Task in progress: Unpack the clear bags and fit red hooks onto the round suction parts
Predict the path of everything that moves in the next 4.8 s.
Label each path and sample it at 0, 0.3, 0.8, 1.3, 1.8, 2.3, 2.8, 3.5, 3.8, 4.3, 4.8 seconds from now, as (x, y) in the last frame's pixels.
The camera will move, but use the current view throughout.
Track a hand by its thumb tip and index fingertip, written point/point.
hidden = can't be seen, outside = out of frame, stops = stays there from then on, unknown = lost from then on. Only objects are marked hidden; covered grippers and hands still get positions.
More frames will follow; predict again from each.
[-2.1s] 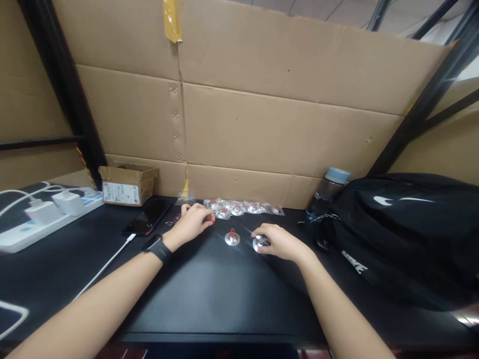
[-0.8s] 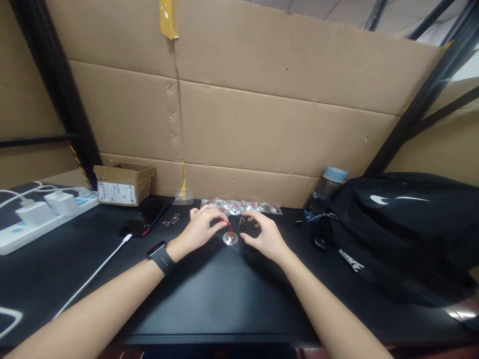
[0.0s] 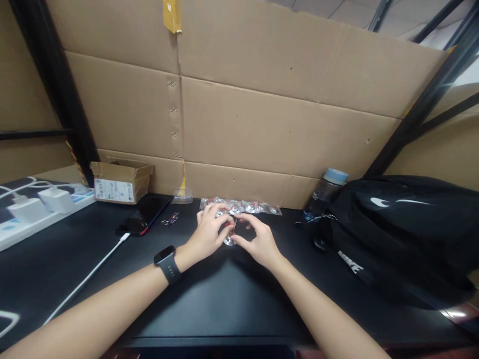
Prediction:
round silver suction disc: (235, 226) (235, 225) (238, 227) (238, 230) (233, 233) (221, 227) (216, 233) (228, 225) (231, 225) (234, 230) (243, 227)
small red hook: (230, 224) (231, 226) (232, 227) (232, 226) (233, 232) (219, 223) (215, 230) (224, 224) (227, 221) (230, 228) (238, 226)
silver suction disc with red hook: (228, 240) (228, 240) (228, 240) (228, 240) (228, 240) (229, 240) (232, 239) (235, 227) (237, 226) (239, 230) (246, 228)
left hand: (231, 225)/(233, 226) (230, 225)/(233, 225) (232, 225)/(234, 225) (234, 226)/(235, 225) (236, 236)/(235, 236) (220, 222)/(220, 224) (216, 226)/(214, 232) (225, 223)/(225, 225) (230, 223)/(230, 225) (233, 227)/(232, 227) (192, 208)/(191, 208)
right hand: (234, 237)/(235, 218) (235, 236)/(239, 222) (236, 236)/(240, 225) (241, 227)/(236, 228) (242, 231)/(239, 234) (237, 238)/(227, 233) (235, 238)/(236, 239) (240, 224)/(238, 228) (237, 225)/(236, 226) (239, 228)/(233, 220) (245, 229)/(241, 218)

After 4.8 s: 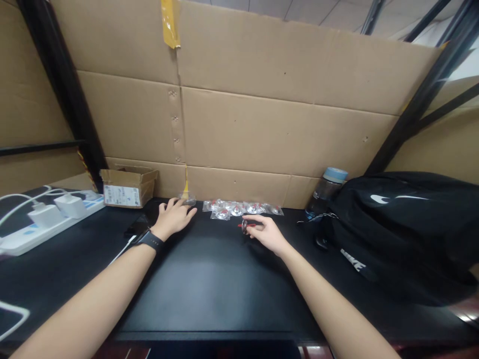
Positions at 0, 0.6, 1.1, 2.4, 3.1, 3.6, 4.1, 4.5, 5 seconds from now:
round silver suction disc: (244, 227) (246, 227) (250, 228) (249, 242) (240, 240) (241, 231) hidden hidden hidden
silver suction disc with red hook: (247, 227) (250, 227) (254, 230) (251, 244) (242, 242) (242, 233) hidden hidden hidden
clear plastic bag: (186, 199) (204, 212) (230, 239) (236, 230) (235, 231) (238, 236) (238, 232) (238, 228) (236, 232)
left hand: (196, 210)/(194, 210) (210, 215)/(212, 210) (221, 246)/(221, 242) (231, 257)/(242, 245) (231, 260)/(245, 252) (231, 261)/(247, 254) (227, 234)/(232, 227) (229, 229)/(226, 237) (230, 238)/(235, 223)
right hand: (246, 228)/(243, 218) (247, 236)/(241, 222) (253, 237)/(244, 223) (251, 251)/(249, 239) (245, 246)/(242, 236) (243, 231)/(240, 226) (251, 232)/(248, 225) (247, 229)/(249, 234) (242, 235)/(238, 232)

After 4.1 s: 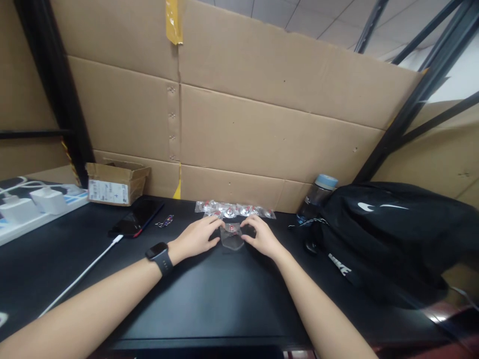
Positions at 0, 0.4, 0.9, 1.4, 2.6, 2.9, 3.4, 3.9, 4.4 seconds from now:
clear plastic bag: (231, 235) (231, 230) (229, 234) (227, 234) (244, 219) (244, 219) (244, 219) hidden hidden
clear plastic bag: (214, 216) (214, 216) (214, 216) (214, 216) (214, 216) (216, 219) (228, 241) (236, 236) (242, 228)
pair of suction discs with red hooks: (215, 216) (215, 216) (215, 216) (215, 216) (215, 216) (216, 219) (228, 242) (234, 244) (227, 251)
left hand: (219, 237)/(225, 229) (221, 232)/(218, 240) (222, 240)/(228, 225) (221, 235)/(223, 231) (218, 238)/(223, 231) (214, 228)/(219, 219) (226, 236)/(233, 227) (225, 250)/(234, 227) (219, 243)/(235, 221)
right hand: (244, 235)/(241, 228) (240, 232)/(241, 237) (235, 238)/(231, 235) (231, 246)/(227, 244) (237, 255)/(232, 236) (236, 247)/(233, 238) (233, 236)/(229, 239) (248, 219)/(243, 224) (255, 215)/(253, 215)

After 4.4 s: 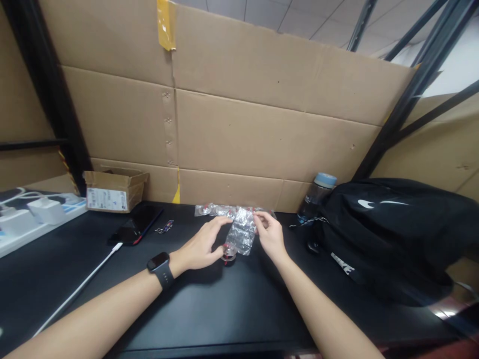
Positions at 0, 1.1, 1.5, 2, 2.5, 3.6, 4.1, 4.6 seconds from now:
clear plastic bag: hidden (243, 224) (239, 227) (239, 237) (246, 256) (244, 231) (233, 237) (200, 207)
clear plastic bag: (242, 232) (185, 205) (184, 207) (184, 207) (184, 207) (184, 207) (184, 207) hidden
left hand: (220, 248)/(234, 225) (183, 218)/(188, 217) (211, 228)/(218, 223) (229, 248)/(235, 248) (232, 260)/(238, 256) (234, 251)/(243, 236) (227, 243)/(240, 232) (199, 210)/(203, 209)
right hand: (255, 218)/(252, 218) (247, 233)/(244, 224) (246, 230)/(243, 229) (247, 225)/(245, 229) (240, 257)/(242, 245) (253, 224)/(253, 212) (239, 233)/(245, 217) (246, 224)/(250, 214)

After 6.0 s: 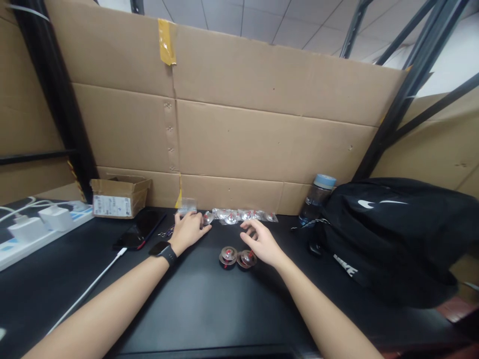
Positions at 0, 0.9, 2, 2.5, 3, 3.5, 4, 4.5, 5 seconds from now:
clear plastic bag: (207, 217) (233, 243) (189, 207) (189, 208) (187, 206) (187, 206) (187, 206) (187, 206) hidden
pair of suction discs with red hooks: (207, 217) (237, 243) stops
clear plastic bag: (231, 217) (231, 217) (231, 217) (229, 219) (227, 223) (232, 244) (233, 225) (228, 219) (201, 210)
pair of suction discs with red hooks: (231, 217) (231, 217) (231, 217) (229, 219) (230, 223) (230, 249) (226, 255) stops
clear plastic bag: (248, 214) (248, 214) (248, 214) hidden hidden hidden hidden hidden (238, 216)
pair of suction discs with red hooks: (248, 214) (248, 214) hidden hidden hidden hidden hidden hidden (238, 216)
left hand: (210, 225)/(202, 225) (232, 242)/(232, 223) (184, 213)/(185, 211) (192, 219)/(193, 215) (196, 218)/(197, 215) (227, 252)/(228, 244) (226, 235)/(228, 235) (216, 224)/(216, 218) (205, 221)/(208, 222)
right hand: (243, 235)/(241, 229) (241, 232)/(239, 235) (244, 234)/(242, 226) (237, 231)/(231, 223) (231, 230)/(225, 222) (228, 231)/(229, 234) (232, 214)/(233, 219) (233, 220)/(236, 208) (234, 219)/(232, 213)

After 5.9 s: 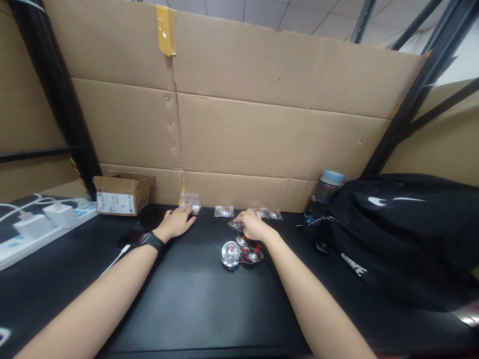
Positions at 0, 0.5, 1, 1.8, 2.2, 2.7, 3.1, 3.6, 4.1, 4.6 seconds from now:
clear plastic bag: (237, 224) (234, 224) (235, 220) (202, 209) (191, 205) stops
pair of suction discs with red hooks: (238, 225) (237, 224) (229, 237) (229, 237) (229, 237) (229, 237) (229, 237) hidden hidden hidden
clear plastic bag: (224, 211) (224, 211) (224, 211) (224, 211) (224, 211) (227, 216) (229, 219) (239, 224) stops
pair of suction discs with red hooks: (225, 211) (225, 211) (225, 211) (225, 211) (225, 211) (229, 216) (232, 217) (239, 219) (237, 232) (236, 241)
left hand: (194, 217)/(195, 212) (205, 216)/(206, 209) (227, 229)/(230, 225) (202, 216)/(204, 218) (194, 217)/(197, 212) (209, 229)/(215, 221) (219, 229)/(225, 221) (228, 236)/(229, 225) (230, 243)/(231, 236) (232, 244)/(233, 237)
right hand: (247, 229)/(233, 225) (238, 219)/(234, 219) (241, 210)/(238, 206) (243, 211)/(241, 208) (227, 225)/(224, 214) (230, 224)/(228, 216) (234, 209)/(229, 210) (240, 209)/(238, 203) (236, 215)/(234, 213) (240, 213)/(238, 206)

